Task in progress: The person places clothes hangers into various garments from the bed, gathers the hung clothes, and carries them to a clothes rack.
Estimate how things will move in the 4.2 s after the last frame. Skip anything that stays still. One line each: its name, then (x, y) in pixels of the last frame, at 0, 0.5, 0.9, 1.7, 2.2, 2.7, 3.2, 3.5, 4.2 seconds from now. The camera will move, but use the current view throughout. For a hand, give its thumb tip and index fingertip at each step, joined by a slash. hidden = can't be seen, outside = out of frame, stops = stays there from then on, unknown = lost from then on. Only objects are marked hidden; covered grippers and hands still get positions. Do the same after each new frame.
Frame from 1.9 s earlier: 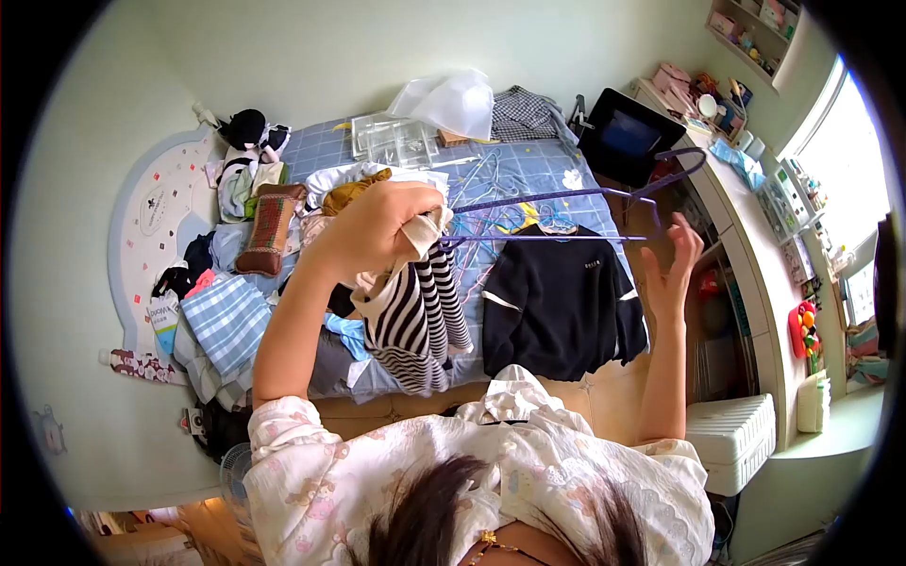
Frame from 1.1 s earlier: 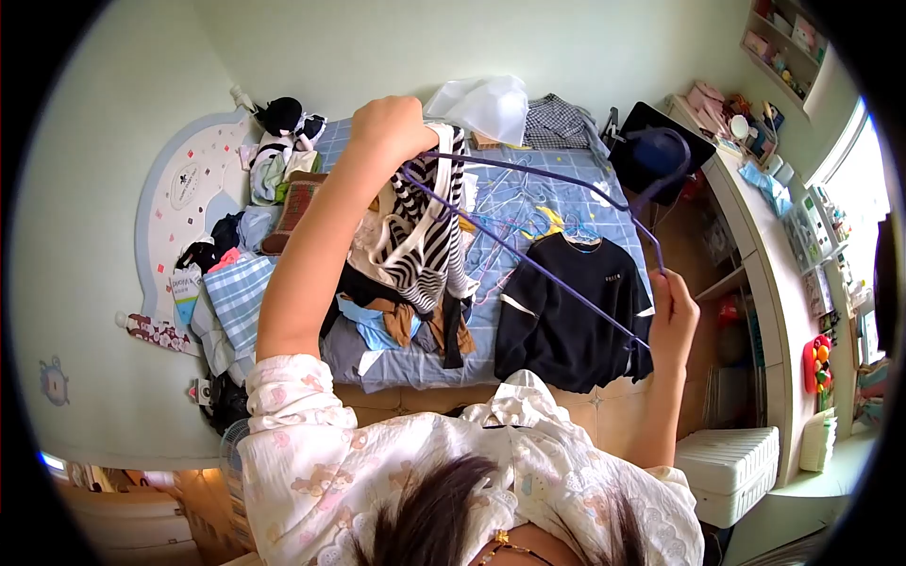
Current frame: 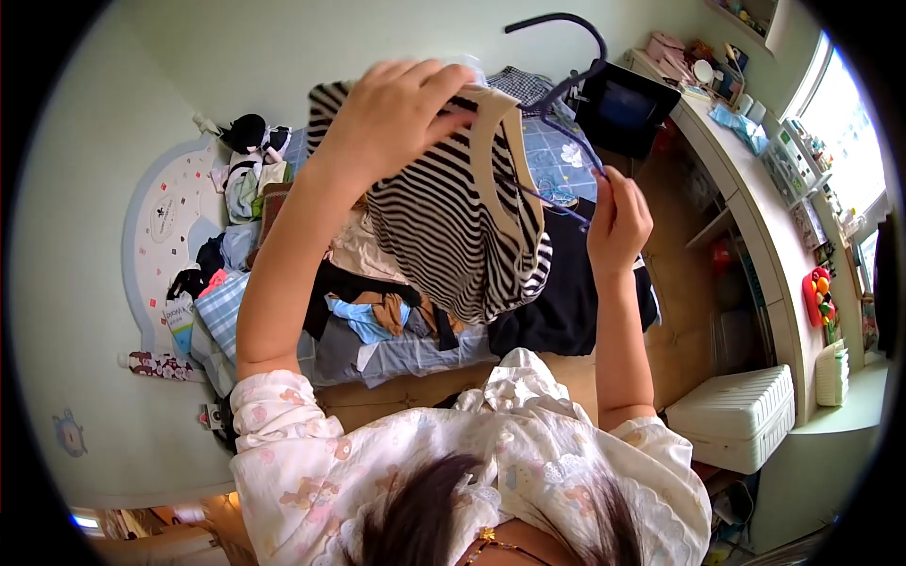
black and white striped sweater: (456, 219) (404, 209) (405, 230) (441, 208) (442, 251) (441, 249) (470, 259) (478, 256) (575, 325)
purple hanger: (538, 134) (429, 93) (335, 108) (302, 132) (386, 129) (460, 89) (455, 125) (463, 119) (612, 244)
left hand: (462, 105)/(466, 79) (339, 89)/(323, 88) (249, 159)/(246, 164) (275, 162)/(265, 177) (265, 152)/(272, 147) (244, 176)/(245, 181) (315, 186)/(308, 183) (331, 178)/(324, 177) (478, 275)/(491, 257)
right hand: (599, 179)/(604, 170) (523, 219)/(529, 201) (558, 171)/(561, 165) (517, 89)/(496, 48) (533, 131)/(529, 121) (594, 137)/(593, 132) (603, 148)/(604, 152) (626, 158)/(616, 134) (695, 266)/(690, 255)

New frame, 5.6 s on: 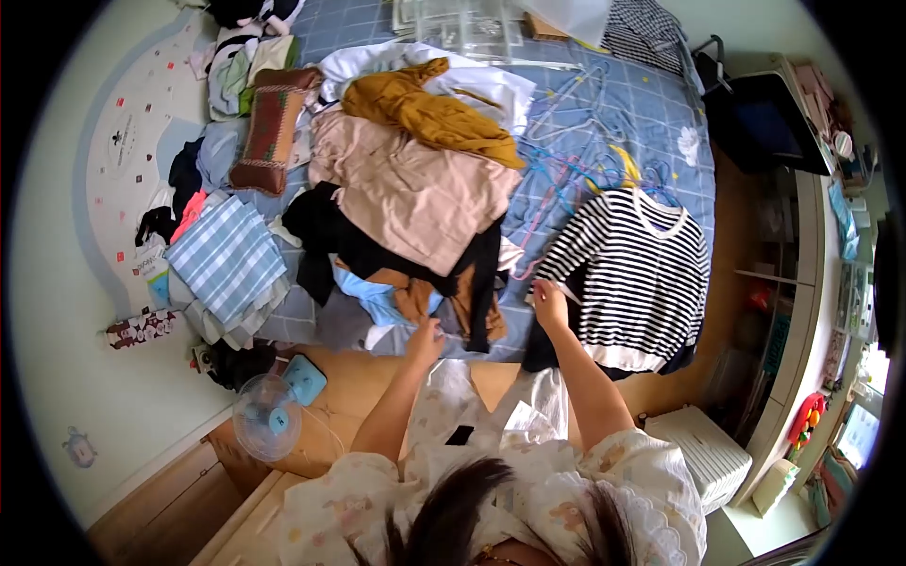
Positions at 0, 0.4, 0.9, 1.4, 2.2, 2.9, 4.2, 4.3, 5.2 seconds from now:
beige collared shirt: (411, 191) (400, 185) (381, 233) (409, 261) (382, 251) (372, 294) (425, 329) (442, 351) (475, 250)
left hand: (444, 337)/(437, 320) (378, 340)/(374, 333) (340, 257)/(366, 253) (351, 315)/(358, 314) (305, 253)/(304, 253) (318, 373)/(308, 365) (127, 286)/(117, 245) (104, 328)/(111, 299) (144, 333)/(100, 292)
right hand: (536, 290)/(535, 284) (432, 257)/(429, 253) (428, 361)/(422, 364) (500, 380)/(500, 379) (486, 361)/(488, 359) (367, 265)/(351, 241) unknown

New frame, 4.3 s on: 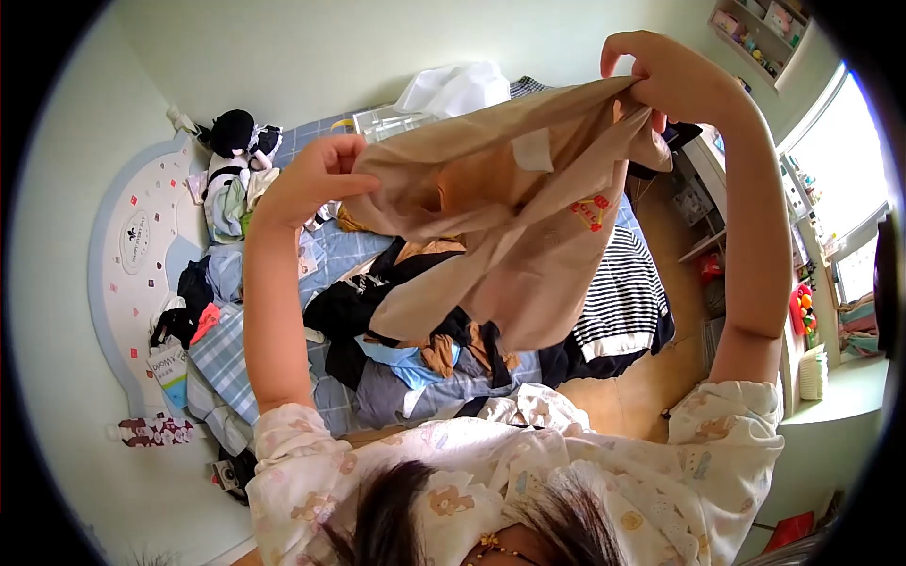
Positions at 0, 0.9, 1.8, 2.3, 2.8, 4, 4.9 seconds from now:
beige collared shirt: (517, 212) (520, 190) (536, 206) (487, 260) (472, 286) (465, 296) (473, 284)
bright blue hanger: hidden hidden hidden (522, 201) (513, 240) (470, 234) (495, 229)
left hand: (373, 177)/(380, 169) (416, 174)/(396, 152) (414, 227)/(419, 208) (436, 235)/(436, 227) (419, 294)/(416, 288) (431, 303)/(422, 304) (422, 253)/(415, 249)
right hand: (648, 91)/(618, 74) (631, 106)/(617, 98) (638, 212)/(632, 215) (521, 235)/(513, 235) (534, 258)/(528, 260) (510, 255)/(506, 235) (517, 257)/(513, 261)

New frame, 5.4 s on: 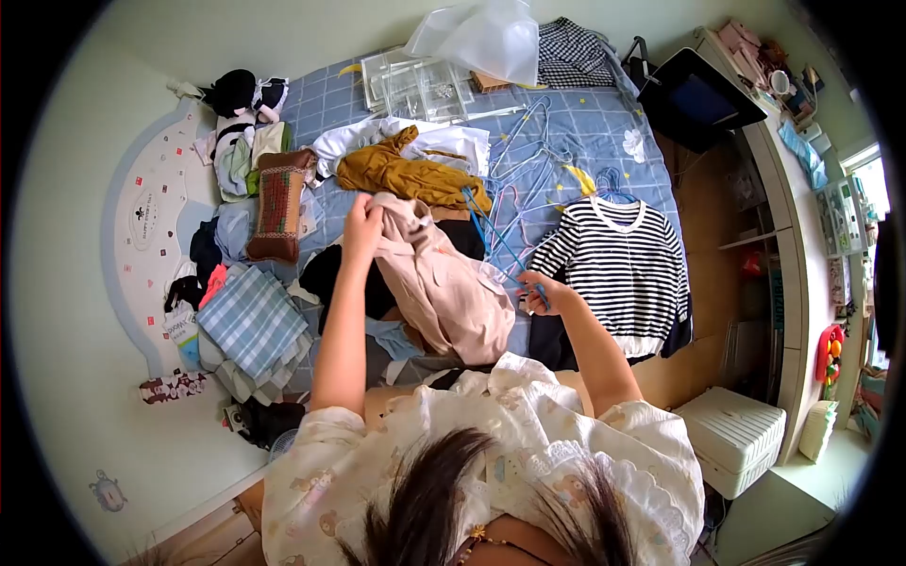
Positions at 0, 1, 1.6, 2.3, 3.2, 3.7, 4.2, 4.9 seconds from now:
beige collared shirt: (442, 283) (426, 267) (423, 269) (423, 245) (354, 194) (387, 250) (459, 190) (515, 204)
bright blue hanger: (503, 255) (566, 283) (536, 298) (476, 146) (378, 32) (383, 95) (385, 27) (481, 47)
left hand: (377, 203)/(374, 204) (364, 186)/(351, 183) (364, 196)/(350, 195) (369, 136)/(354, 155) (156, 127)/(141, 145) (250, 181)/(237, 191) (231, 116)/(218, 136) (339, 187)/(328, 203)
right hand: (520, 278)/(518, 293) (566, 319)/(554, 331) (535, 316)/(517, 332) (566, 222)/(575, 191) (539, 178)/(548, 151) (438, 243)/(377, 91) (614, 109)/(626, 102) (704, 93)/(688, 70)

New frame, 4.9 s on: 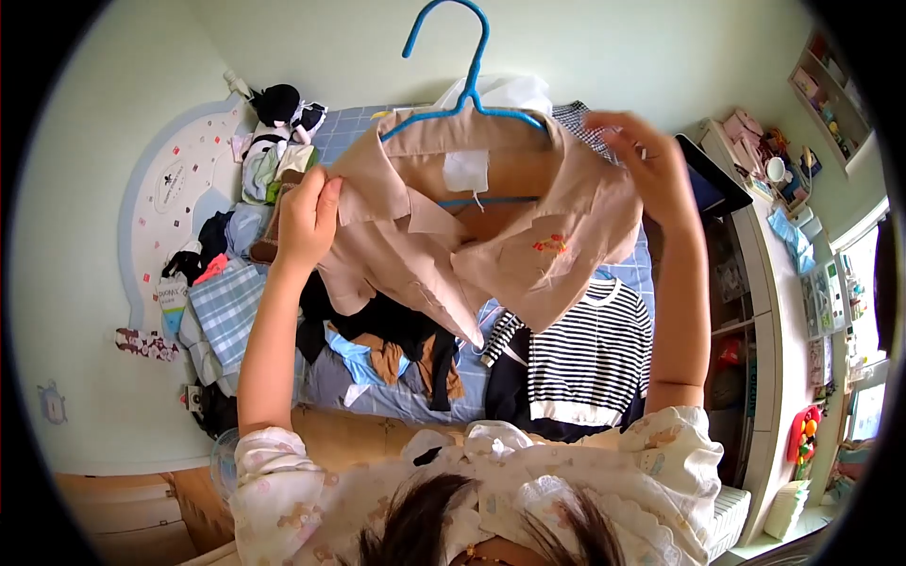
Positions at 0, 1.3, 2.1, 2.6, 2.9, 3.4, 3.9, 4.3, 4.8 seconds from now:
beige collared shirt: (467, 233) (557, 490) (591, 360) (580, 357) stops
bright blue hanger: (467, 110) (672, 378) (622, 283) (590, 269) stops
black T-shirt with white print: (382, 323) (382, 323) (382, 323) (382, 323) (382, 323) (384, 308) (368, 292) (385, 316) (378, 326)
left hand: (336, 180)/(327, 191) (442, 559)/(439, 560) (564, 314)/(569, 305) (517, 376)/(519, 355) (455, 394)/(446, 369) (348, 292)/(329, 294) (349, 295)/(347, 294) (364, 369)/(362, 366) (319, 311)/(330, 307)
right hand: (602, 136)/(593, 121) (711, 544)/(713, 543) (670, 300)/(671, 297) (600, 336)/(603, 326) (551, 364)/(548, 363) (434, 340)/(432, 338) (377, 297)/(379, 302) (382, 339)/(387, 335) (405, 360)/(405, 354)

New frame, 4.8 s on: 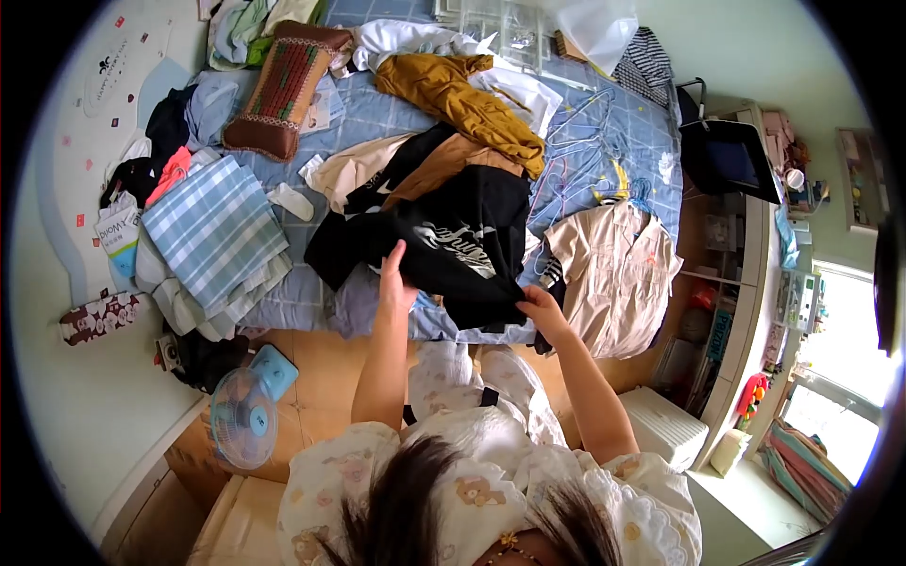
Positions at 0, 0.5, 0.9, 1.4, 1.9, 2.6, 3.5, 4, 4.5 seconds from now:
black T-shirt with white print: (453, 248) (540, 311) (543, 332) (628, 304) (716, 390) (580, 271) (517, 210) (499, 223) (503, 221)
pale blue hanger: hidden hidden hidden hidden hidden hidden (558, 179) (604, 173) (607, 190)
left hand: (400, 243)/(407, 232) (524, 355)/(518, 338) (471, 251)/(516, 224) (567, 211)/(588, 222) (690, 333)/(745, 306) (531, 180)/(563, 164) (479, 168)/(486, 143) (489, 155)/(473, 142) (478, 152)/(474, 144)
right hand: (516, 306)/(512, 296) (547, 281)/(522, 292) (666, 304)/(693, 300) (771, 313)/(788, 306) (807, 384)/(828, 382) (638, 233)/(638, 215) (547, 204)/(550, 205) (604, 170)/(601, 167) (625, 194)/(625, 206)

